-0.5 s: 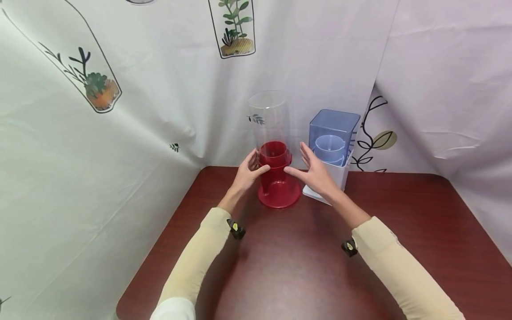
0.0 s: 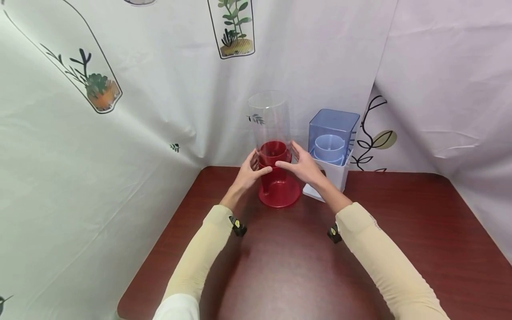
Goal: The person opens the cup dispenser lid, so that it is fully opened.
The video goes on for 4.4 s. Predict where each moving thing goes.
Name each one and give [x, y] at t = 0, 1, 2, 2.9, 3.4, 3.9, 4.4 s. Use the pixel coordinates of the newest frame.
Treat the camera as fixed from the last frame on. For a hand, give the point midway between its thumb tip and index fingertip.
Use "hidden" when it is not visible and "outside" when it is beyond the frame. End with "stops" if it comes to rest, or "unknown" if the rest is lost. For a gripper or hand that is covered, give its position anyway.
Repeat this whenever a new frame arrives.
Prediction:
red cup dispenser base: [277, 177] [280, 179] [291, 199] [312, 225] [316, 229] stops
clear cylindrical dispenser lid: [270, 126] [267, 125] [282, 133] [308, 158] [316, 164] [320, 169] [321, 171]
left hand: [260, 156] [262, 158] [275, 171] [295, 195] [300, 201] [303, 205] [304, 207]
right hand: [281, 151] [282, 144] [298, 158] [323, 183] [330, 190] [334, 195] [335, 197]

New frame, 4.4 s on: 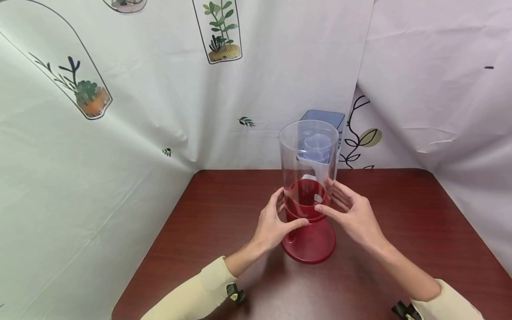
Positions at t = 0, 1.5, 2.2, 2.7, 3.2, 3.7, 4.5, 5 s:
right hand: [322, 193] [319, 181] [316, 177] [316, 176] [315, 154] [311, 140] [305, 138] [306, 138]

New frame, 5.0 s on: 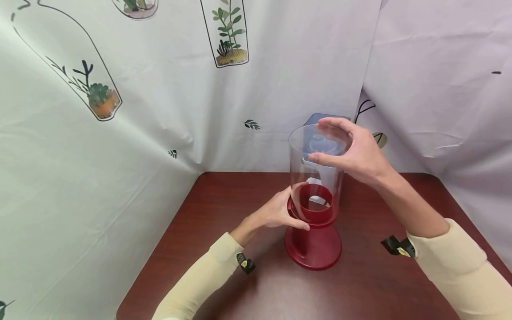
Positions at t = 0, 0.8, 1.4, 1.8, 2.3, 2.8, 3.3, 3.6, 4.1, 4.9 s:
clear cylindrical dispenser lid: [317, 173] [321, 172] [323, 172] [323, 173] [324, 172] [325, 171] [329, 169] [333, 166] [343, 164] [376, 164]
right hand: [313, 140] [320, 137] [322, 137] [322, 138] [323, 134] [323, 135] [332, 131] [336, 129] [351, 124] [390, 123]

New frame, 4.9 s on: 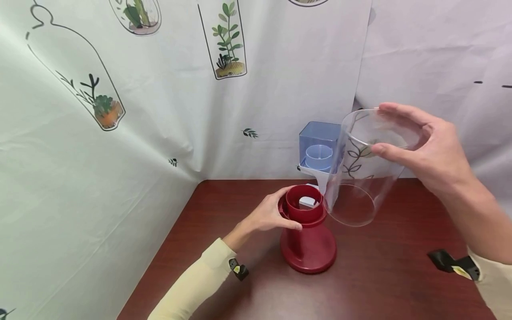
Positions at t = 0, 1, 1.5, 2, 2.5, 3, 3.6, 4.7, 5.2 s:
red cup dispenser base: [306, 230] [275, 199] [266, 186] [268, 185] [273, 185] [274, 182] [275, 181] [277, 179] [279, 177]
clear cylindrical dispenser lid: [366, 167] [379, 168] [375, 167] [370, 171] [365, 175] [362, 178] stops
left hand: [299, 208] [265, 178] [257, 166] [261, 164] [266, 168] [267, 165] [267, 163] [269, 160] [271, 117]
right hand: [377, 129] [385, 133] [383, 134] [376, 141] [372, 147] [366, 152] [366, 152] [367, 152] [352, 133]

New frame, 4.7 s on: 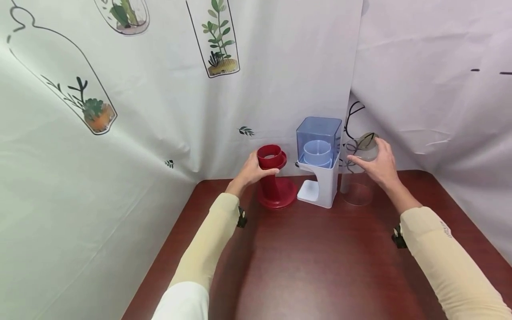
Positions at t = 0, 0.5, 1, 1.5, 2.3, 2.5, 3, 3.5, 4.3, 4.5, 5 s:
white cup dispenser with blue square lid: [318, 161] [318, 161] [318, 161] [318, 161] [318, 161] [318, 162] [318, 162] [318, 162] [318, 164] [319, 168] [317, 184]
left hand: [266, 158] [266, 114] [294, 94] [320, 107] [323, 119] [323, 120] [323, 122] [319, 123] [311, 123] [309, 128] [307, 144]
right hand: [365, 146] [348, 128] [326, 131] [324, 137] [325, 138] [324, 139] [325, 138] [326, 139] [327, 139] [328, 143] [325, 159]

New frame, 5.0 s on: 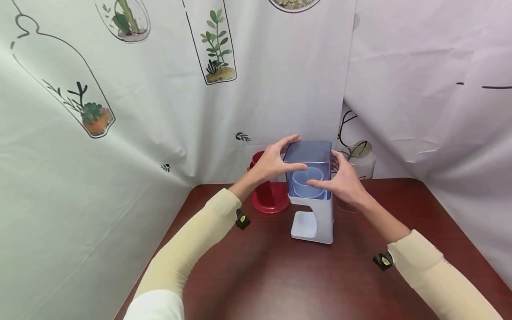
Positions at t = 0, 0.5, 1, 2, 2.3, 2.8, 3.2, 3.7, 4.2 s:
white cup dispenser with blue square lid: [310, 190] [307, 203] [306, 212] stops
left hand: [300, 151] [299, 165] [298, 176] [293, 178] stops
right hand: [318, 166] [314, 181] [313, 192] [313, 211] stops

